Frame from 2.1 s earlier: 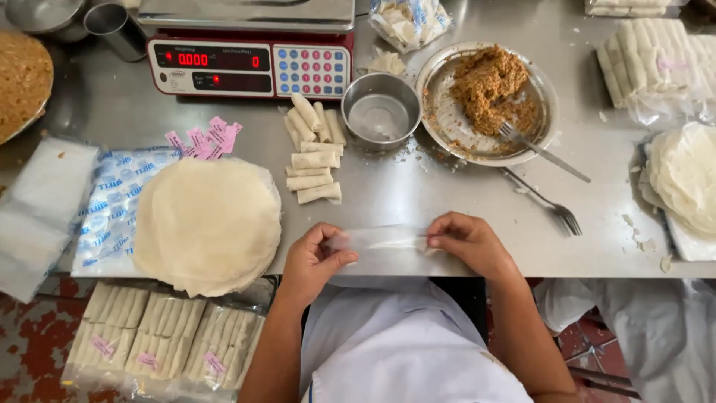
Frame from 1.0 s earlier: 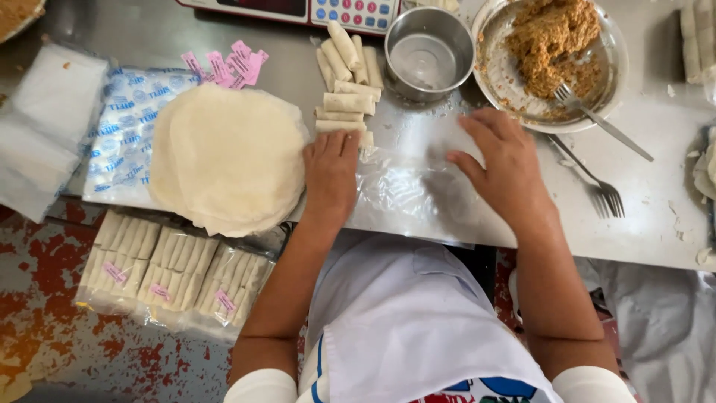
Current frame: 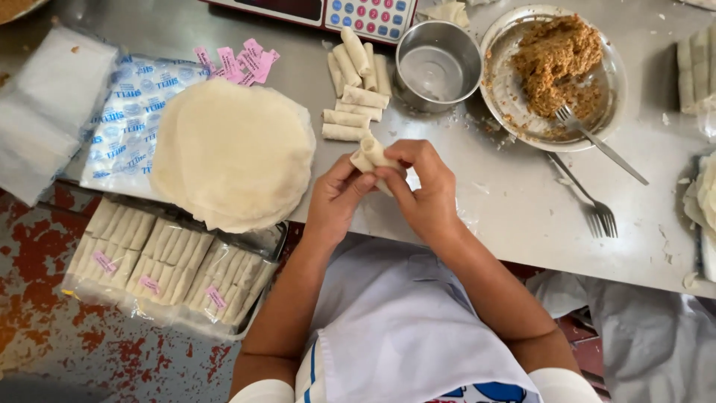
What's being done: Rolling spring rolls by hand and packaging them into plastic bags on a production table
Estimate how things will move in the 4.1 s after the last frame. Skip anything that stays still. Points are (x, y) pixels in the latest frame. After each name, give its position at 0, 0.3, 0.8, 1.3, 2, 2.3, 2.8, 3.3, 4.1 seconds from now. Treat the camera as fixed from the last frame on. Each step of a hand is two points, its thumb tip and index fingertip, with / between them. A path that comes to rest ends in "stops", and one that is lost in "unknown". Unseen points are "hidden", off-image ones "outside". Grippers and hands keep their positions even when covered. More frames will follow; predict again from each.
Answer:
bunch of spring rolls: (375, 162) (390, 183) (385, 188) (322, 197) (311, 194) (331, 181) (320, 200) (343, 196) (356, 190)
left hand: (371, 173)/(373, 152) (389, 197)/(394, 172) (382, 197)/(384, 167) (344, 188)/(343, 167) (346, 188)/(327, 157) (360, 184)/(344, 145) (347, 194)/(336, 176) (352, 185)/(352, 165) (365, 177)/(363, 158)
right hand: (377, 170)/(388, 153) (398, 178)/(400, 162) (397, 189)/(396, 168) (345, 215)/(338, 190) (340, 139)/(341, 135) (347, 177)/(342, 161) (343, 133)/(340, 113) (340, 124)/(338, 113) (378, 194)/(371, 175)

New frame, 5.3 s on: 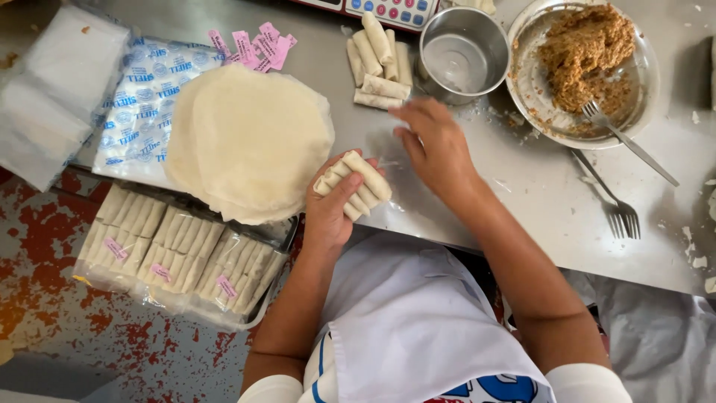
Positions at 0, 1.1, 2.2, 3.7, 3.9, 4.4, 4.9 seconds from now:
clear plastic bag: (412, 193) (412, 193) (412, 193) (434, 197) (434, 195) (471, 197) (482, 198)
bunch of spring rolls: (354, 186) (382, 180) (402, 181) (581, 149) (555, 211) (531, 219) (520, 227)
left hand: (358, 174)/(355, 150) (394, 180)/(382, 154) (391, 166)/(384, 132) (479, 218)/(465, 210) (471, 213)/(463, 209) (467, 208)/(468, 201) (472, 211)/(489, 204)
right hand: (397, 128)/(393, 108) (407, 173)/(408, 143) (393, 217)/(418, 146) (571, 178)/(613, 123) (546, 236)/(588, 192) (528, 243)/(565, 203) (512, 252)/(551, 216)

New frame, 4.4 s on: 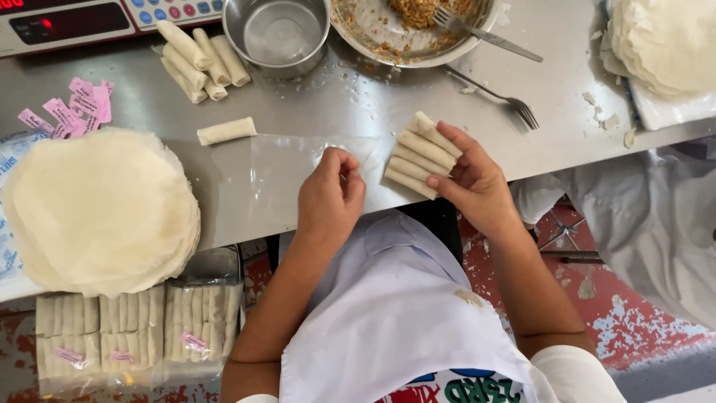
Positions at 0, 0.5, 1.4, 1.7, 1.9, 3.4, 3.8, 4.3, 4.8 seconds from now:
clear plastic bag: (300, 179) (304, 179) (255, 118) (315, 143) (312, 137) (315, 146) (321, 150) (312, 178) (308, 176)
bunch of spring rolls: (423, 157) (414, 169) (450, 140) (426, 170) (396, 180) (393, 188) (395, 171) (390, 178) (389, 171)
left hand: (353, 174)/(351, 167) (357, 176)/(369, 161) (313, 202)/(304, 201) (346, 181)/(346, 171) (350, 179)/(344, 181) (358, 194)/(361, 194) (389, 193)/(384, 195) (407, 191)/(372, 164) (401, 193)/(363, 154)
right hand: (430, 181)/(446, 126) (417, 197)/(438, 145) (453, 168)/(489, 114) (430, 194)/(469, 144) (402, 208)/(427, 159) (392, 210)/(400, 153) (393, 195)/(403, 145) (391, 205)/(397, 152) (392, 201)/(401, 150)

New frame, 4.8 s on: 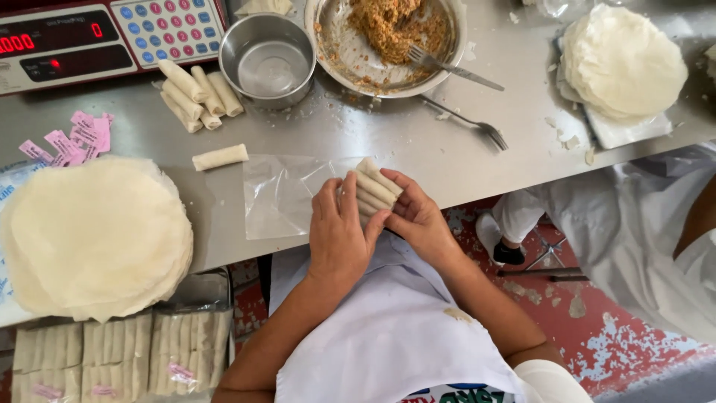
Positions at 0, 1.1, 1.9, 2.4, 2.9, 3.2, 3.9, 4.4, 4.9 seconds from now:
clear plastic bag: (300, 196) (306, 146) (302, 137) (280, 148) (299, 147) (297, 153) (324, 144) (340, 188) (332, 207)
bunch of spring rolls: (375, 190) (365, 169) (357, 144) (326, 152) (322, 157) (308, 163) (318, 131) (310, 179) (307, 205)
left hand: (386, 209)/(350, 174) (360, 186)/(354, 187) (359, 175)/(352, 178) (353, 171)/(352, 175) (346, 197)/(346, 196) (360, 204)/(358, 202) (365, 201)/(358, 198) (277, 152)/(231, 120) (296, 162)/(274, 157)
right hand: (379, 218)/(385, 171) (372, 205)/(377, 159) (364, 173)/(384, 127) (349, 187)/(360, 143) (344, 184)/(343, 136) (340, 189)/(323, 140) (332, 166)/(348, 101) (322, 207)/(308, 150) (341, 233)/(320, 188)

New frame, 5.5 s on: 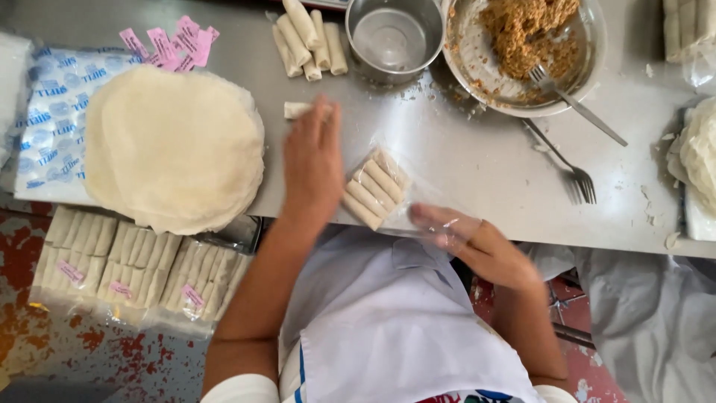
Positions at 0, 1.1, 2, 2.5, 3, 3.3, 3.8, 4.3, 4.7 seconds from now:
clear plastic bag: (401, 204) (407, 194) (402, 191) (416, 178) (386, 172) (418, 177) (408, 174) (412, 174) (395, 168)
bunch of spring rolls: (374, 189) (374, 189) (374, 189) (394, 185) (369, 176) (390, 174) (381, 168) (386, 154) (382, 154)
single spring roll: (300, 110) (423, 41) (422, 184) (404, 162) (385, 150) (403, 146) (393, 139) (409, 134) (405, 128)
left hand: (339, 134)/(338, 105) (488, 261)/(457, 217) (480, 215)/(478, 217) (407, 175)/(391, 144) (470, 199)/(449, 205) (387, 137)/(394, 116) (383, 198)/(356, 138) (325, 147)/(320, 121) (416, 222)/(432, 195)
right hand: (431, 236)/(414, 205) (431, 38)/(431, 33) (451, 232)/(450, 230) (426, 213)/(416, 187) (425, 219)/(410, 208) (434, 204)/(430, 165) (436, 199)/(419, 170) (410, 198)/(422, 155) (376, 197)/(405, 128)

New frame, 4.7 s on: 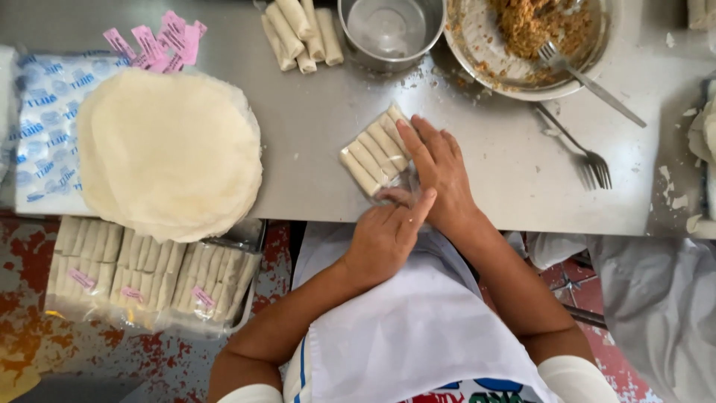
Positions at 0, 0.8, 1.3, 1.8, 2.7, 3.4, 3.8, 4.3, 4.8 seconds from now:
clear plastic bag: (389, 174) (399, 176) (365, 210) stops
bunch of spring rolls: (377, 153) (378, 153) (339, 190) stops
pair of spring rolls: (291, 22) (291, 22) (283, 25) (277, 28) (340, 136) (352, 144) (357, 140) (340, 140) (287, 156)
left hand: (417, 219)/(433, 192) (379, 183)/(357, 128) (297, 29)/(315, 6) (267, 25)/(265, 18) (330, 136)/(341, 113) (349, 147)/(349, 120) (353, 145)/(351, 116) (343, 148)/(342, 123) (277, 150)/(299, 117)
right hand: (375, 195)/(401, 122) (388, 181)/(389, 124) (391, 106)/(367, 93) (295, 20)/(287, 18) (394, 146)/(394, 134) (355, 150)/(359, 110) (365, 131)/(374, 94) (341, 164)/(343, 108) (300, 186)/(295, 126)

